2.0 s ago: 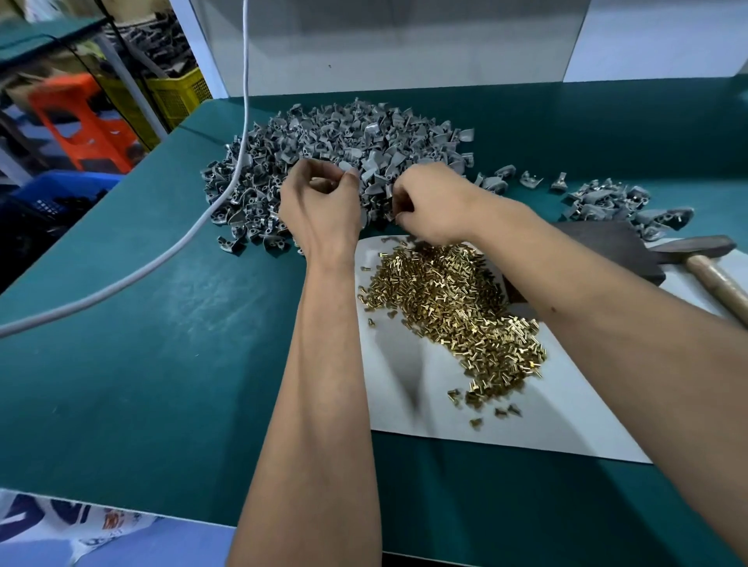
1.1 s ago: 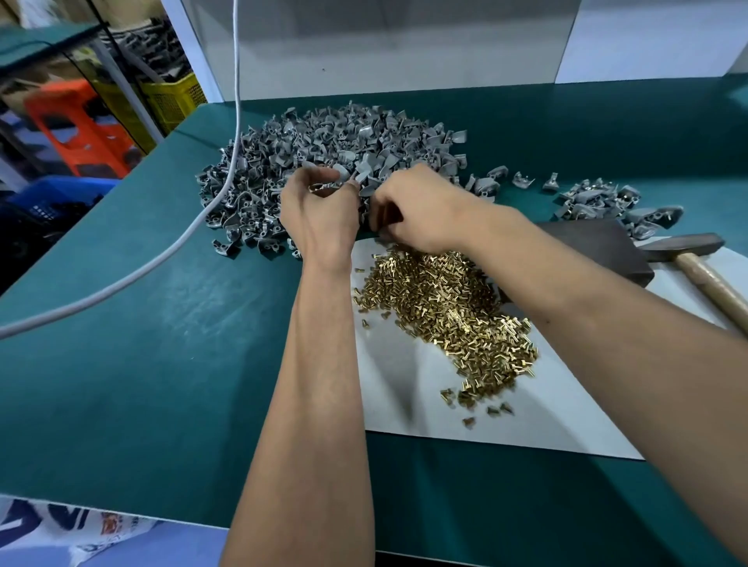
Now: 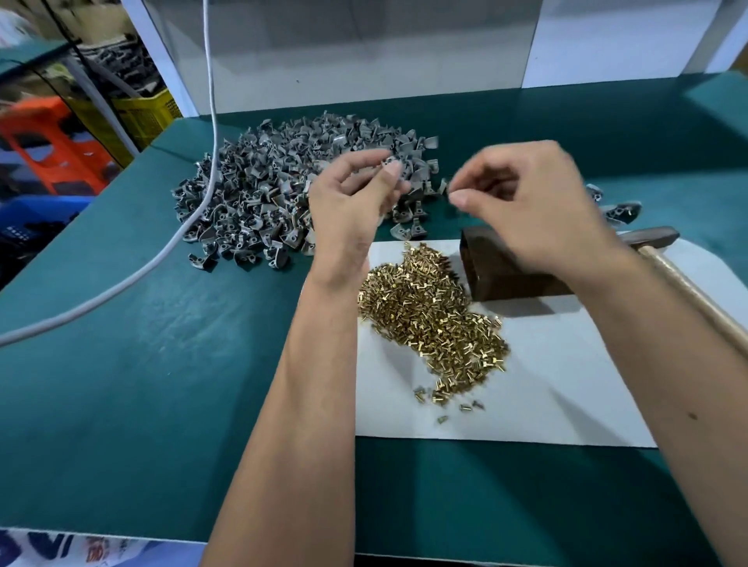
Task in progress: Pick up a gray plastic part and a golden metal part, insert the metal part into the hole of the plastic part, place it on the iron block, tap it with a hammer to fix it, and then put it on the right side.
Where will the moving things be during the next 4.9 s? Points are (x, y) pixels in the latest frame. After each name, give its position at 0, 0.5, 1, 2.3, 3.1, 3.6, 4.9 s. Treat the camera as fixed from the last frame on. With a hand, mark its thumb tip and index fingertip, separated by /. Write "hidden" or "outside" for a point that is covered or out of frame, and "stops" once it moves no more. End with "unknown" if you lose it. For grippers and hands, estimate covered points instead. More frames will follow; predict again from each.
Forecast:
hammer with wooden handle: (671, 270) (671, 270) (671, 270) (671, 270) (671, 270) (671, 270) (653, 248)
gray plastic clip: (392, 164) (497, 194) (500, 200) (501, 200) (516, 197) (525, 204) (516, 235)
small brass rivet: (449, 195) (514, 209) (512, 211) (513, 207) (525, 195) (530, 205) (517, 230)
left hand: (397, 177)/(389, 165) (494, 222)/(495, 188) (496, 228)/(499, 194) (498, 225)/(499, 189) (507, 216)/(505, 198) (514, 219)/(526, 201) (498, 224)/(510, 220)
right hand: (448, 198)/(445, 193) (522, 202)/(531, 180) (518, 203)/(540, 188) (522, 203)/(525, 188) (538, 192)/(529, 191) (541, 199)/(535, 202) (656, 262)/(674, 281)

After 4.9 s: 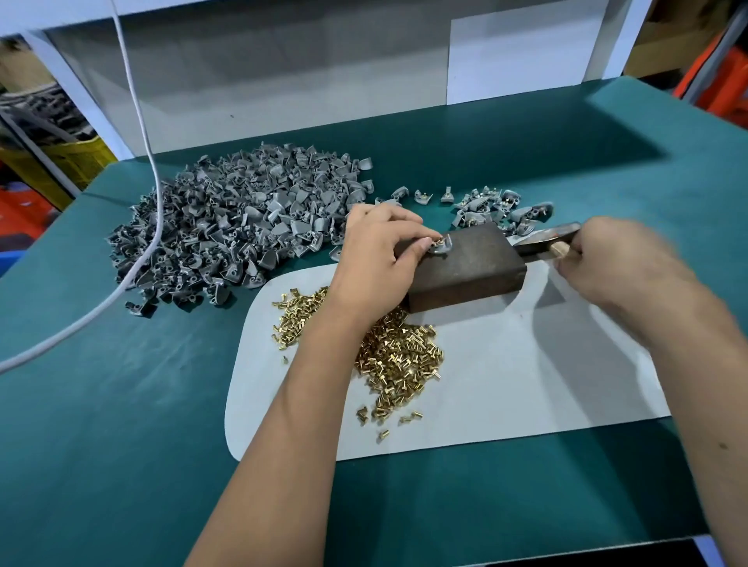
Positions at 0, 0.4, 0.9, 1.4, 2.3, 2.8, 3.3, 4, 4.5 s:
hammer with wooden handle: (559, 244) (538, 163) (476, 167) (459, 191) (458, 200) (480, 143) (457, 199) (550, 233) (566, 231)
gray plastic clip: (441, 246) (442, 242) (445, 245) (445, 245) (440, 247) (442, 246) (440, 248) (438, 241) (429, 233)
left hand: (422, 237)/(434, 232) (432, 247)/(427, 240) (431, 249)/(429, 248) (433, 251)/(431, 248) (434, 251)/(430, 248) (433, 249)/(429, 248) (433, 249)/(428, 246) (426, 239)/(426, 245) (415, 229)/(418, 235)
right hand: (568, 256)/(585, 270) (522, 176)/(532, 212) (459, 187)/(481, 214) (452, 198)/(485, 227) (459, 210)/(479, 231) (461, 177)/(474, 205) (457, 212)/(489, 234) (565, 242)/(579, 249) (430, 233)/(434, 237)

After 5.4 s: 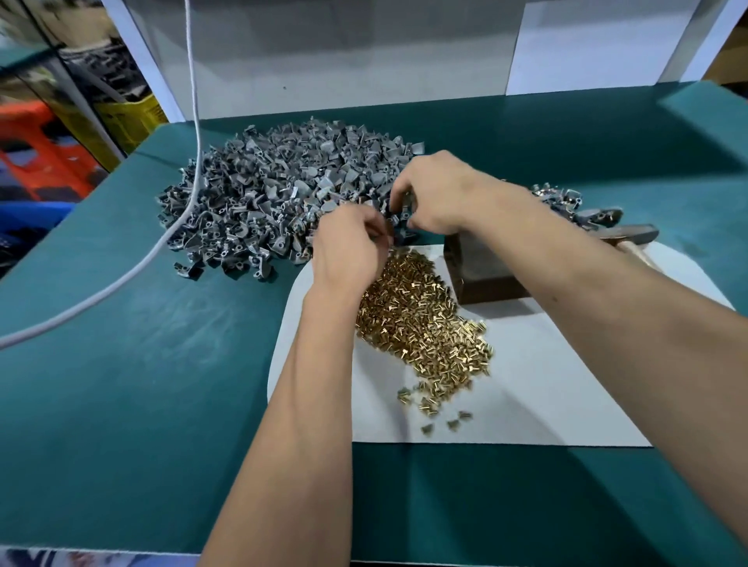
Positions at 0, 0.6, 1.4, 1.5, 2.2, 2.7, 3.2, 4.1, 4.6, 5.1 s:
gray plastic clip: hidden hidden hidden hidden (359, 211) (410, 191) (471, 197) (498, 216) (501, 224) (507, 231)
small brass rivet: hidden hidden hidden hidden hidden hidden (550, 198) (511, 221) stops
left hand: (382, 241)/(397, 235) (391, 263)/(403, 258) (337, 191)/(336, 193) (338, 190)/(338, 194) (362, 192)/(362, 201) (403, 188)/(402, 180) (468, 210)/(468, 189) (488, 232)/(491, 207) (493, 234)/(503, 216) (492, 239)/(497, 227)
right hand: (412, 215)/(387, 208) (406, 239)/(389, 224) (402, 244)/(397, 228) (403, 237)/(395, 228) (405, 239)/(400, 238) (485, 185)/(472, 172) (556, 194)/(541, 185) (516, 219)/(511, 207) (513, 224)/(545, 197) (516, 235)/(542, 202)

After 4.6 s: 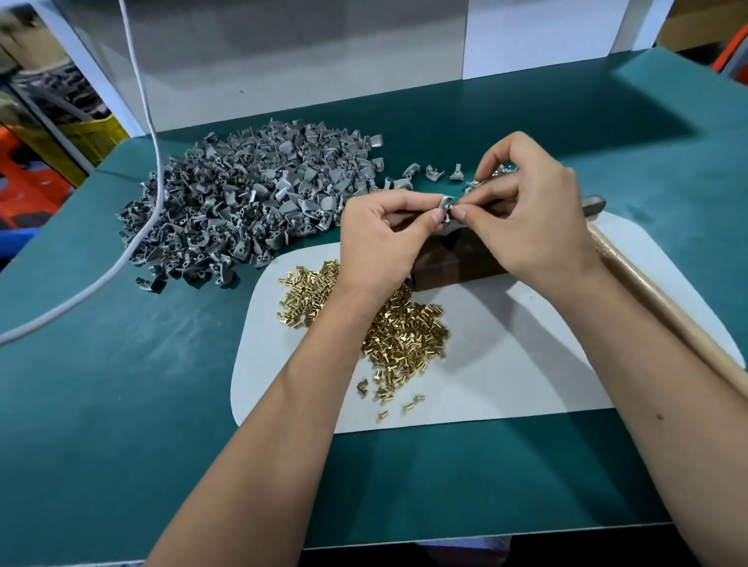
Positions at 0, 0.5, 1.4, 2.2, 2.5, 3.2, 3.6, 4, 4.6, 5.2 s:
gray plastic clip: (445, 208) (453, 215) (442, 207) (448, 190) (439, 200) (436, 217) (440, 217) (439, 207) (452, 191) (447, 202)
small brass rivet: (451, 209) (451, 208) (450, 206) (452, 194) hidden hidden hidden (448, 206) hidden hidden
left hand: (440, 219)/(445, 200) (441, 224)/(444, 212) (449, 225)/(444, 193) (435, 211)/(435, 181) (443, 225)/(434, 179) (440, 237)/(434, 211) (436, 226)/(435, 206) (446, 224)/(430, 201) (434, 197)/(435, 186) (443, 219)/(442, 206)
right hand: (456, 207)/(482, 178) (462, 218)/(482, 183) (462, 207)/(469, 180) (463, 191)/(457, 196) (455, 199)/(448, 202) (453, 217)/(452, 221) (456, 212)/(449, 214) (462, 197)/(447, 192) (468, 188)/(464, 191) (463, 199)/(455, 201)

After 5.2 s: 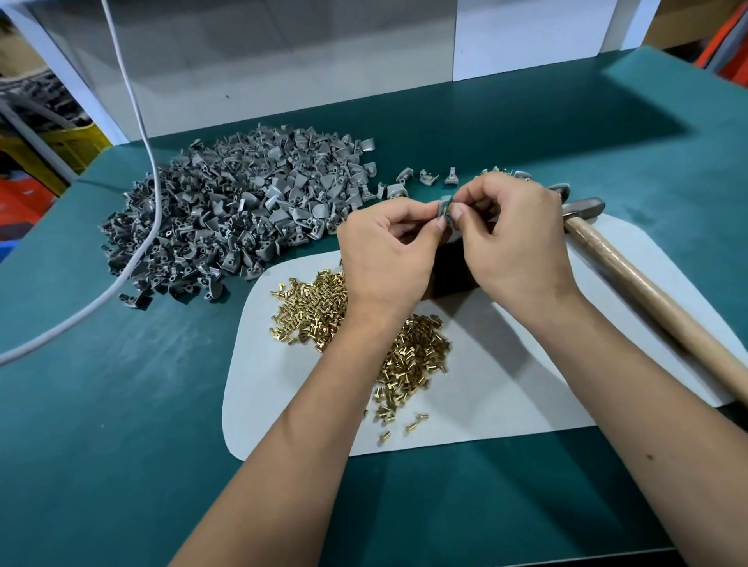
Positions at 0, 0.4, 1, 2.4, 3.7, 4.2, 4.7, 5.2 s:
hammer with wooden handle: (626, 275) (626, 275) (626, 275) (576, 209) (503, 191) (518, 113) (483, 187) (502, 131)
gray plastic clip: (444, 209) (446, 214) (450, 194) (462, 238) stops
small brass rivet: hidden hidden (450, 195) (460, 233) stops
left hand: (440, 227)/(439, 213) (436, 229)/(441, 217) (434, 202)/(437, 180) (449, 241)/(448, 239) stops
right hand: (461, 205)/(453, 208) (460, 210)/(451, 210) (519, 160)/(504, 171) (579, 217)/(602, 235) (490, 204)/(527, 234) (490, 151)/(526, 192) (477, 197)/(513, 228) (477, 167)/(505, 202)

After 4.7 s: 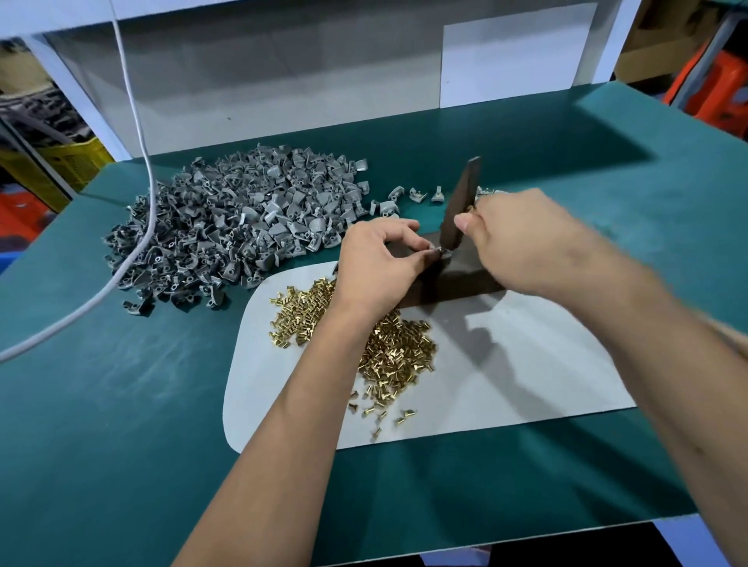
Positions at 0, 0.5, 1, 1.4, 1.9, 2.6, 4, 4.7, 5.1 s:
hammer with wooden handle: (460, 203) (473, 158) (461, 192) (480, 149) (531, 208) hidden (575, 298) stops
small brass rivet: hidden hidden hidden hidden hidden hidden (369, 434) (369, 434) (377, 413)
left hand: (433, 253)/(429, 250) (434, 253)/(432, 249) (434, 254)/(432, 251) (433, 254)/(431, 250) (429, 245)/(434, 245) (424, 240)/(431, 239) (286, 267)/(306, 241) (280, 255)/(297, 243) (282, 253)/(302, 243)
right hand: (460, 213)/(491, 240) (458, 187)/(483, 218) (464, 192)/(498, 223) (464, 178)/(486, 213) (546, 221)/(560, 239) (437, 247)/(432, 230) (322, 383)/(359, 345) (364, 349)/(380, 342) (389, 390)/(401, 390)

